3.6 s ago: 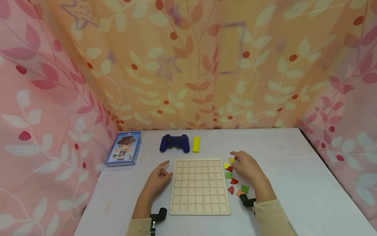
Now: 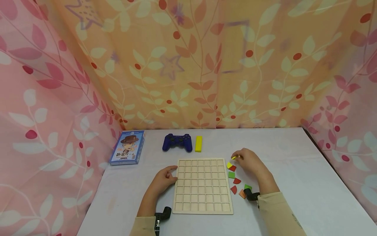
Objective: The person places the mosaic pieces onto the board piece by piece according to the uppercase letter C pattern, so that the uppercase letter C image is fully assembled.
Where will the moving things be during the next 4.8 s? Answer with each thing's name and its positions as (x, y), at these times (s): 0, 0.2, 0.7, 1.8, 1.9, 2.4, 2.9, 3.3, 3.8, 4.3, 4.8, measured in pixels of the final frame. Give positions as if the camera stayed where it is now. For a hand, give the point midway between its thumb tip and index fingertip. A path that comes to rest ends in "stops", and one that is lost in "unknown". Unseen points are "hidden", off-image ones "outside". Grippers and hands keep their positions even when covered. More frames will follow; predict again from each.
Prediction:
yellow quarter-circle tile: (234, 157) (234, 157) (239, 157) (237, 157) (236, 156) (228, 155) (219, 158) (213, 161) (209, 165) (208, 167) (207, 168)
right hand: (233, 160) (233, 160) (234, 160) (233, 158) (233, 157) (225, 156) (216, 159) (210, 163) (206, 167) (205, 169) (205, 171)

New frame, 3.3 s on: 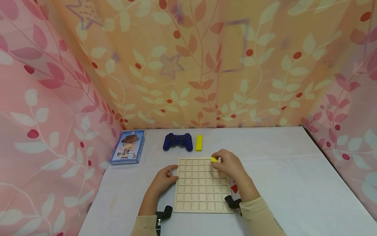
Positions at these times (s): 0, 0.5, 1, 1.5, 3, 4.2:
yellow quarter-circle tile: (214, 160) (210, 164) (208, 166) stops
right hand: (211, 162) (207, 166) (205, 169) (205, 170) (214, 164) (235, 167)

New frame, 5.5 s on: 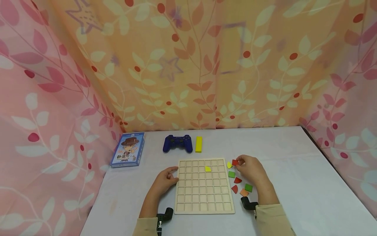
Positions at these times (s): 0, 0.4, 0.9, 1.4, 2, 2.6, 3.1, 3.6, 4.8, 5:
red square tile: (235, 163) (231, 159) (221, 157) (209, 161) (201, 167) stops
right hand: (237, 165) (233, 160) (223, 158) (210, 163) (204, 169) (202, 171) (202, 171) (203, 169) (225, 158) (228, 162)

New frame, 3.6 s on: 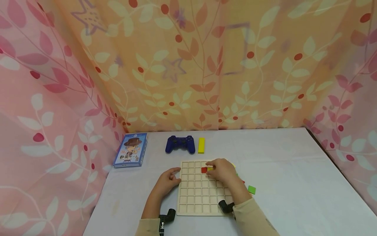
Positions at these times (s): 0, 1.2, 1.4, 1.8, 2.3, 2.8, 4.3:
yellow quarter-circle tile: (234, 166) (234, 166) (234, 166) (234, 166) (232, 166) (232, 165) (213, 160)
right hand: (206, 170) (228, 159) (231, 163) (233, 167) (232, 167) (232, 165) (214, 161)

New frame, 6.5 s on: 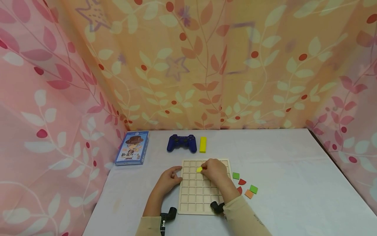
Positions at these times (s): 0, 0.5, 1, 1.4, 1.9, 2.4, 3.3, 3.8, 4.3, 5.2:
green square tile: (236, 176) (236, 176) (236, 176) (236, 176) (236, 176) (236, 176) (236, 174) (235, 167) (227, 160) (205, 164)
right hand: (200, 171) (200, 169) (204, 165) (213, 164) (227, 164) (238, 174) (239, 177) (237, 169) (229, 162) (206, 166)

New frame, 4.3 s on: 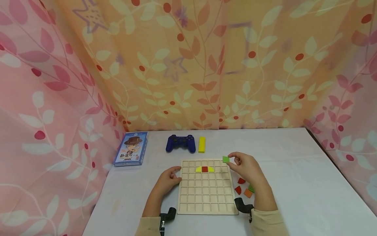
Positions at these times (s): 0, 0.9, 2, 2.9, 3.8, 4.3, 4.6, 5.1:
green square tile: (226, 159) (204, 164) (198, 175) stops
right hand: (228, 162) (205, 166) (199, 177) (199, 177) (210, 173) (222, 171) (234, 172) (251, 180)

